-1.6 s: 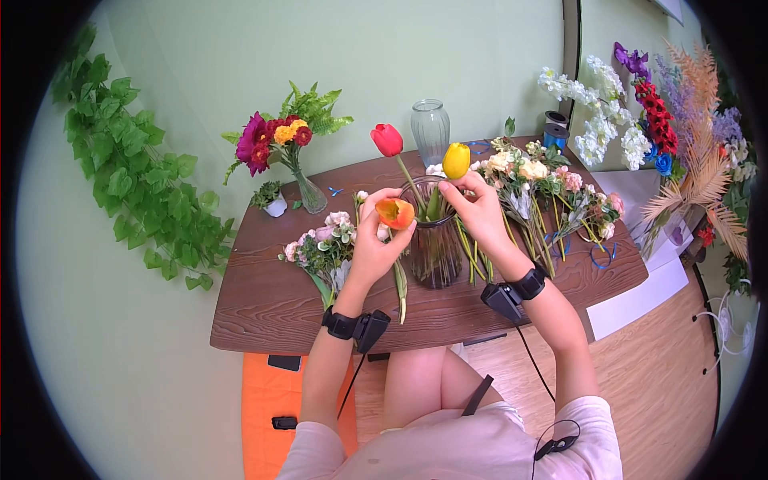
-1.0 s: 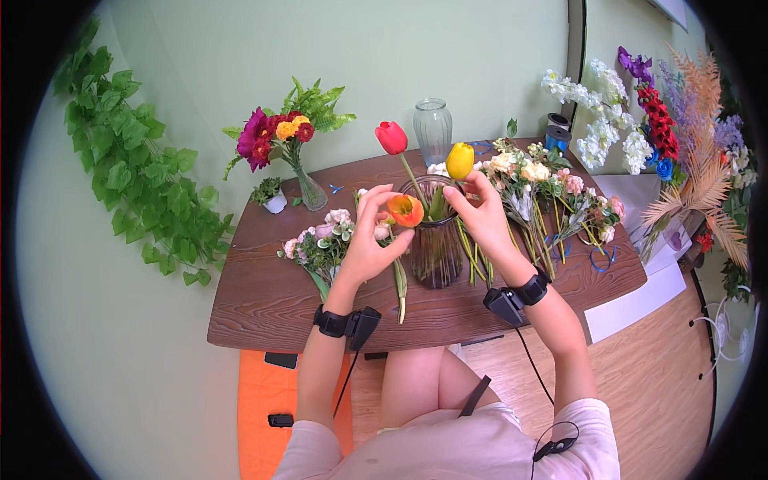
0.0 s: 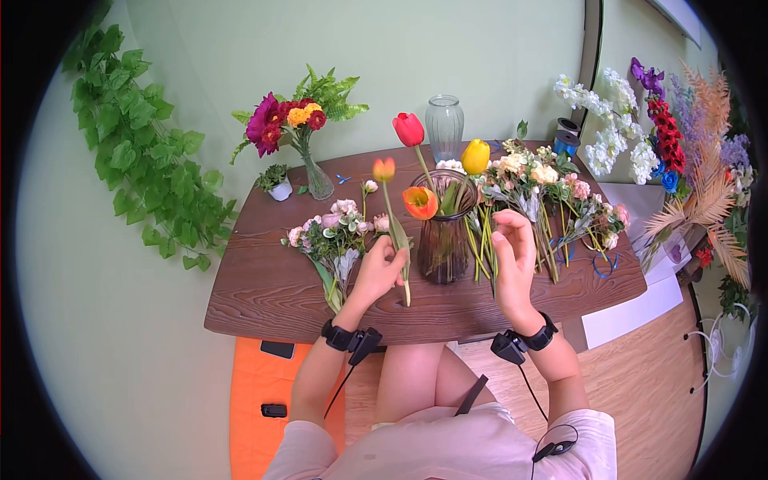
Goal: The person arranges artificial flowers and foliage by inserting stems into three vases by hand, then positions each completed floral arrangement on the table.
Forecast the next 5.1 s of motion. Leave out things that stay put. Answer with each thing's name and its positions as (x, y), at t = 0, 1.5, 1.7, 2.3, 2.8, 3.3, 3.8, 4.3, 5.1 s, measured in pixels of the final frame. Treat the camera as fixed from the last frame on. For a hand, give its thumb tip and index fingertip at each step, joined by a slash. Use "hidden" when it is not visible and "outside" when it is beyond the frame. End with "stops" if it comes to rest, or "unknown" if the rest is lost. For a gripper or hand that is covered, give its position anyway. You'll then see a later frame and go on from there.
orange tulip: (420, 203) (410, 199) (405, 199) (395, 193) stops
orange tulip: (384, 172) (645, 159) (615, 118) (526, 75) (513, 101) (493, 123) (459, 142) (460, 142) (469, 143)
yellow tulip: (475, 157) (475, 157) (475, 157) (475, 157) (475, 157) (475, 157) (487, 182) stops
left hand: (404, 252)/(401, 251) (437, 201)/(418, 184) (427, 200)/(416, 181) (418, 201)/(416, 203) (417, 202)/(415, 203) (418, 200)/(415, 177) (415, 200)/(415, 188) (419, 201)/(416, 178) (419, 202)/(413, 184)
right hand: (495, 234)/(499, 218) (603, 146)/(599, 147) (570, 116)/(566, 120) (487, 117)/(490, 121) (474, 142)/(483, 150) (468, 170)/(459, 168) (440, 194)/(445, 191) (441, 180)/(448, 184) (449, 167)/(453, 169)

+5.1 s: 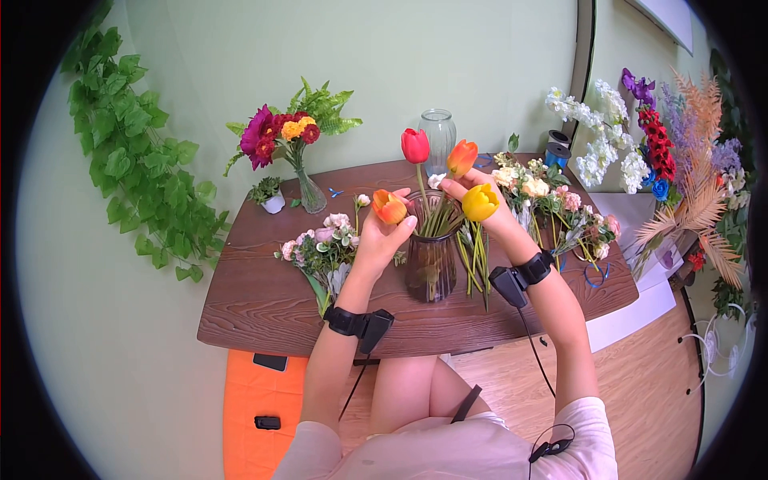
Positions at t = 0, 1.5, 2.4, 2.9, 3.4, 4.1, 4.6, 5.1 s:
pale flower sprig with gray leaves and brown stem: (334, 262) (337, 258) (305, 251) (303, 252) (299, 252) (300, 250) (300, 250) (297, 241)
pink rose sprig with green stem: (358, 239) (358, 239) (335, 236) (332, 236) (327, 233) stops
left hand: (412, 219)/(407, 200) (332, 270)/(322, 264) (319, 285)/(285, 249) (297, 265)/(279, 246) (294, 266)/(261, 235) (290, 244)/(279, 236) (280, 241)/(279, 238) (279, 218)/(268, 214)
right hand: (443, 183)/(446, 185) (460, 304)/(454, 308) stops

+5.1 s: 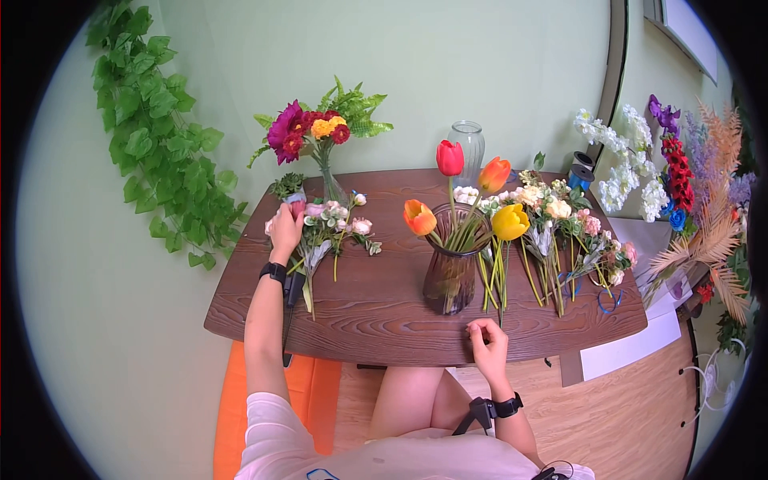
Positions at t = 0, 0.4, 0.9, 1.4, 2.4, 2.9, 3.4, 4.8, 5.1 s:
dusky pink tulip: (296, 210) (267, 177) (277, 192) (265, 210) (284, 212) (301, 216) (336, 208) (285, 181) (308, 177)
pale flower sprig with gray leaves and brown stem: (317, 240) (312, 220) (312, 246) (311, 253) (323, 257) (323, 252) (327, 233) (339, 244) (352, 252)
pink rose sprig with green stem: (346, 230) (348, 229) (370, 223) stops
left hand: (300, 215)/(289, 210) (273, 183)/(263, 178) (280, 197)/(261, 188) (285, 235)/(284, 235) (298, 243)/(299, 241) (313, 246)/(312, 238) (323, 260)/(311, 248) (276, 225)/(287, 223) (295, 230)/(306, 231)
right hand: (474, 325)/(473, 327) (474, 325)/(471, 327) (473, 326)/(471, 327) (474, 326)/(471, 328) (319, 282)/(320, 278) (344, 256)/(336, 265) (367, 238)/(353, 240) (354, 279)/(356, 260) (380, 315)/(365, 279)

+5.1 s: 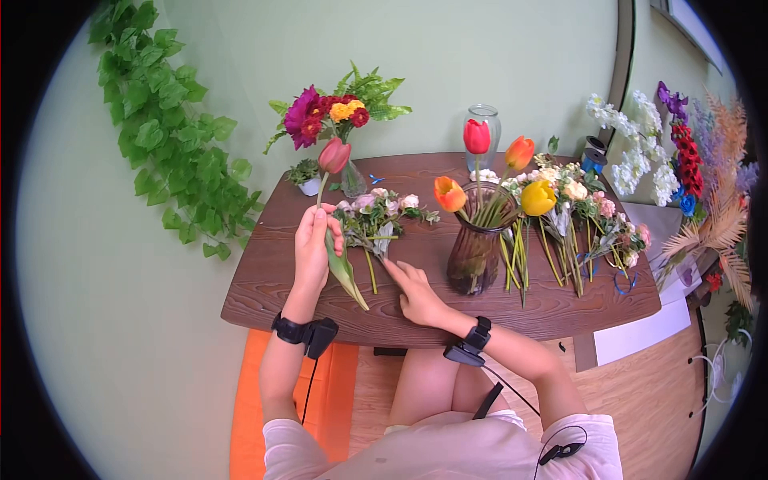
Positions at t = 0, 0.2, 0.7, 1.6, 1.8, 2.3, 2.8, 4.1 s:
orange tulip: (450, 194) (450, 194) (450, 194) (453, 193) (443, 186) (435, 183) (432, 179) (467, 174)
dusky pink tulip: (334, 156) (382, 166) (576, 276) (698, 224) (665, 194) (567, 158) (512, 172) (499, 225)
left hand: (322, 210)/(333, 211) (352, 227)/(366, 230) (481, 285)/(484, 277) (468, 208)/(466, 191) (461, 198)/(457, 183) (455, 194)/(456, 186) (452, 190)/(452, 182) (450, 196)/(403, 163)
right hand: (405, 297)/(391, 260) (410, 302)/(401, 275) (512, 284)/(503, 272) (656, 204)/(635, 178) (597, 170)/(579, 154) (510, 162)/(505, 156) (495, 187)/(494, 174) (540, 228)/(535, 195)

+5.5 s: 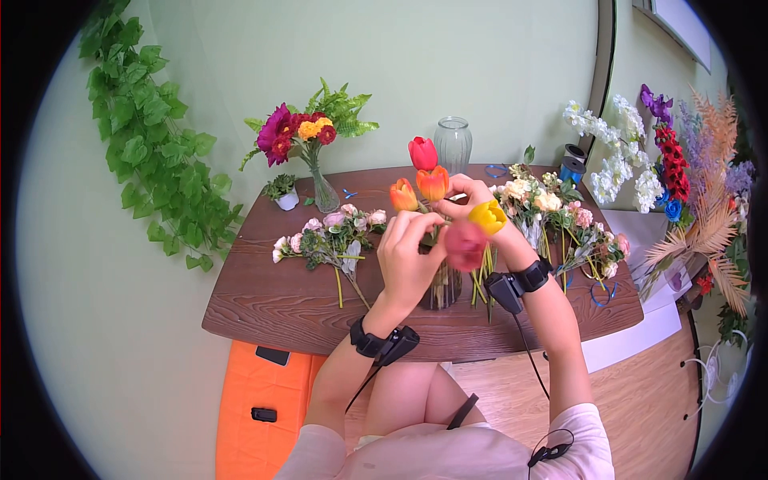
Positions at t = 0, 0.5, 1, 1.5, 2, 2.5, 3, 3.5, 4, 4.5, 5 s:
orange tulip: (403, 196) (403, 196) (403, 196) (403, 196) (403, 196) (403, 196) (403, 196) (403, 196) (408, 196) (402, 197) (387, 138)
orange tulip: (432, 184) (462, 164) (473, 163) (475, 164) (475, 168) (473, 168) (469, 171) (467, 173) (468, 173) (467, 174) (454, 132)
yellow tulip: (487, 217) (486, 218) (488, 215) (489, 216) (489, 216) (489, 216) (489, 216) (489, 216) (489, 216) (488, 215) (469, 157)
dusky pink tulip: (464, 245) (348, 236) (356, 233) (378, 230) (384, 232) (388, 235) (387, 235) (387, 235) (387, 235) (391, 235) (383, 163)
dark tinted glass vase: (443, 281) (443, 281) (443, 281) (443, 281) (443, 281) (443, 281) (443, 281) (443, 281) (443, 281) (431, 267) (414, 219)
left hand: (442, 232)/(438, 221) (411, 232)/(411, 228) (396, 226)/(396, 222) (408, 226)/(408, 224) (410, 235)/(399, 219) (407, 240)/(389, 220) (401, 241)/(385, 219) (379, 201)/(380, 186) (394, 222)/(397, 198) (364, 293)/(364, 280) (316, 322)/(315, 313)
right hand: (433, 203)/(439, 196) (451, 182)/(448, 177) (462, 179)/(455, 181) (463, 181)/(455, 182) (461, 187)/(456, 189) (458, 189)/(456, 193) (455, 194)/(454, 197) (454, 195)/(451, 188) (473, 235)/(469, 218) (423, 261)/(433, 225) (408, 197)/(425, 176)

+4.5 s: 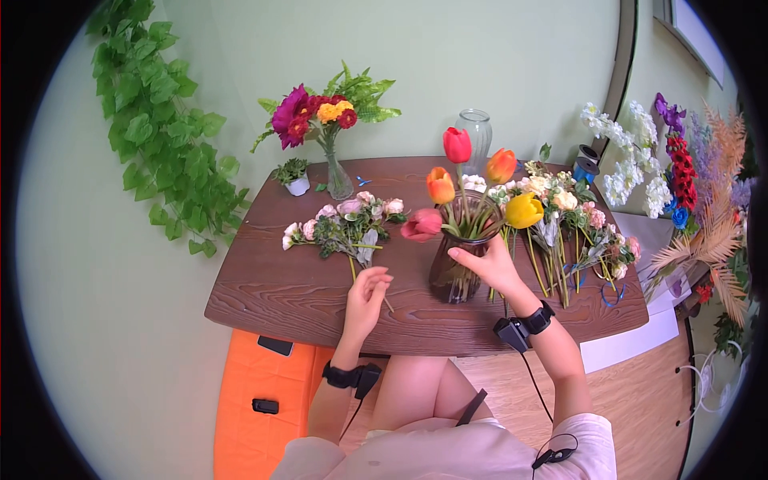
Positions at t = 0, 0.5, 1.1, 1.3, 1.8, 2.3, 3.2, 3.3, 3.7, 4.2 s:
orange tulip: (440, 186) (431, 123) (417, 95) (411, 96) stops
orange tulip: (500, 167) (491, 124) (455, 96) (446, 95) (439, 93) stops
yellow tulip: (523, 210) (509, 150) (459, 108) (448, 107) (440, 104) stops
dusky pink tulip: (422, 224) (418, 150) (394, 100) (389, 103) stops
dark tinted glass vase: (458, 259) (441, 210) (423, 155) stops
clear ribbed glass vase: (476, 139) (476, 139) (476, 139) (476, 139) (476, 139) (466, 142) (475, 132) (475, 141) (461, 224) (452, 245)
left hand: (385, 284)/(386, 271) (332, 313)/(330, 304) (331, 312)/(328, 302) (332, 312)/(328, 301) (333, 312)/(331, 302) (335, 312)/(334, 303) (335, 311)/(337, 306) stops
right hand: (452, 253)/(462, 217) (440, 187)/(455, 166) (416, 133)/(433, 122) (412, 131)/(428, 120) (410, 130)/(425, 118) (461, 126)/(478, 112) (473, 130)/(501, 129) (477, 138)/(508, 138) (467, 234)/(492, 213) (457, 265)/(477, 240)

